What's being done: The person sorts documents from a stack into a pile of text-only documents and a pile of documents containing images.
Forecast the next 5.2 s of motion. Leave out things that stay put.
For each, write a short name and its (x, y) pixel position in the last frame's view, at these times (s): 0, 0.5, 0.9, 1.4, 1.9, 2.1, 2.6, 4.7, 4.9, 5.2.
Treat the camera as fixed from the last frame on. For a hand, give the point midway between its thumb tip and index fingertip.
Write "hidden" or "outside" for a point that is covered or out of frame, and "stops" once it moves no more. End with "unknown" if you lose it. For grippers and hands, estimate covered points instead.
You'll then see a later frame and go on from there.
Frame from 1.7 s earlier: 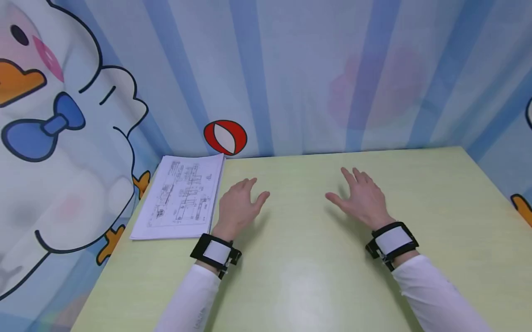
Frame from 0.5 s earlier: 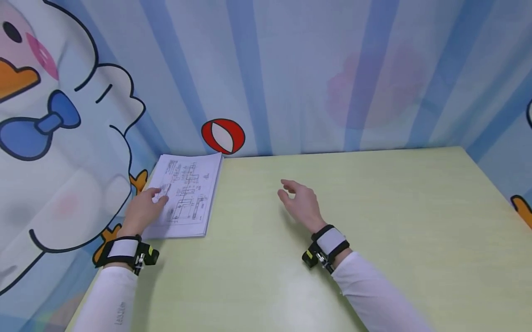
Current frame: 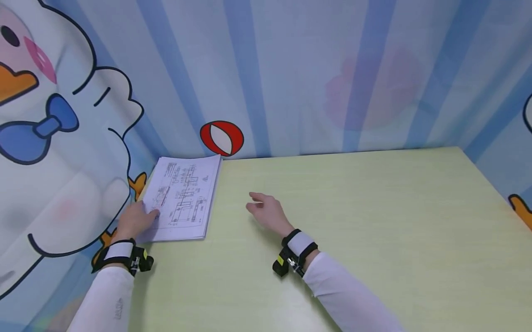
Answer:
technical drawing document with red line: (179, 196) (180, 196) (187, 194) (204, 195) (217, 190) (223, 185) (249, 170) (391, 189) (394, 191) (399, 191)
left hand: (161, 206) (159, 206) (167, 206) (181, 204) (196, 203) (204, 195) (222, 184) (346, 209) (351, 209) (356, 214)
right hand: (249, 196) (225, 203) (220, 204) (221, 201) (237, 200) (245, 197) (275, 186) (417, 196) (421, 195) (423, 197)

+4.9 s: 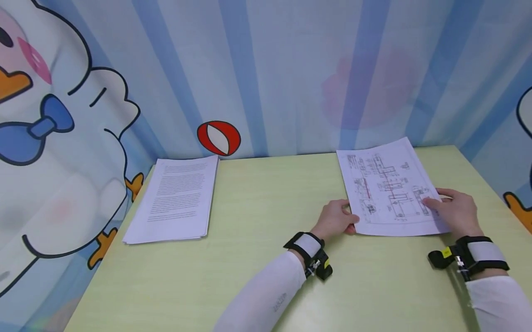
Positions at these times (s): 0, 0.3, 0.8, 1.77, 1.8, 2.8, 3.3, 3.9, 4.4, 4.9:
text-only document: (175, 198) (175, 198) (175, 198) (175, 198) (175, 198) (175, 198) (175, 198) (177, 197) (183, 196) (198, 193)
left hand: (349, 207) (353, 211) (354, 210) (303, 182) (300, 182) (194, 176) (170, 198) (167, 206) (172, 207) (183, 208)
right hand: (417, 192) (420, 194) (425, 198) (367, 176) (363, 176) (288, 178) (267, 186) (237, 191) (222, 200) (224, 201)

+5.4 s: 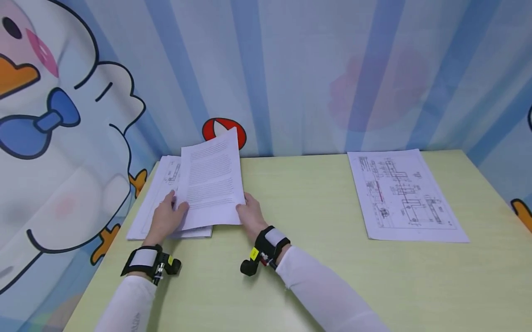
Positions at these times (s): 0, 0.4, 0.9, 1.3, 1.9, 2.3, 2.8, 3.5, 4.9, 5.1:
text-only document: (211, 182) (225, 167) (260, 162) (288, 175) (299, 191) (297, 195) stops
left hand: (185, 195) (201, 184) (232, 180) (257, 189) (267, 202) (265, 204) (261, 204) (252, 201) (180, 192) (173, 196)
right hand: (240, 197) (258, 185) (292, 182) (315, 192) (326, 203) (325, 201) (323, 201) (324, 196) (262, 190) (251, 195)

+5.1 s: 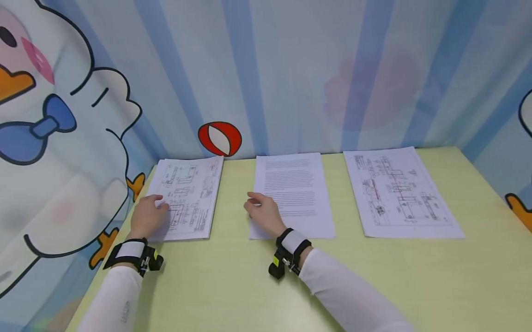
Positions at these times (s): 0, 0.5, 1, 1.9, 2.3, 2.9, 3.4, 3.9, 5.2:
technical drawing document with block shapes: (179, 197) (180, 197) (185, 197) (204, 196) (214, 179) (242, 160) (288, 150) (336, 148) (396, 189)
left hand: (171, 199) (167, 201) (175, 203) (187, 202) (184, 192) (218, 181) (259, 173) (301, 177) (360, 216)
right hand: (248, 196) (234, 202) (227, 202) (230, 201) (239, 188) (275, 172) (323, 160) (368, 159) (427, 193)

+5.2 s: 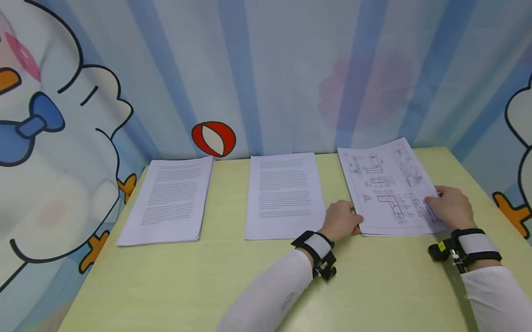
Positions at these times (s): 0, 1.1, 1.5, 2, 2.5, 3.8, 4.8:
left hand: (354, 215) (341, 220) (330, 203) (291, 189) (253, 184) (169, 204) (162, 210)
right hand: (418, 192) (398, 201) (390, 191) (359, 176) (318, 174) (244, 189) (220, 205)

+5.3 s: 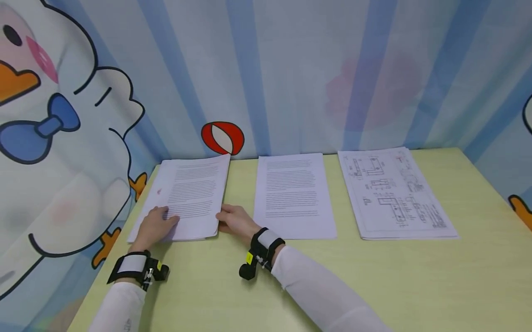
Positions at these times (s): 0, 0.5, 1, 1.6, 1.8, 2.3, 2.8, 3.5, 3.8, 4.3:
text-only document: (192, 197) (198, 195) (202, 186) (211, 180) (215, 176) (248, 173) (284, 177) (296, 194) stops
left hand: (179, 209) (180, 208) (178, 197) (185, 193) (193, 191) (223, 190) (255, 192) (262, 202) stops
right hand: (218, 207) (220, 205) (234, 201) (244, 193) (250, 190) (278, 179) (315, 180) (326, 189) (325, 191) (320, 196)

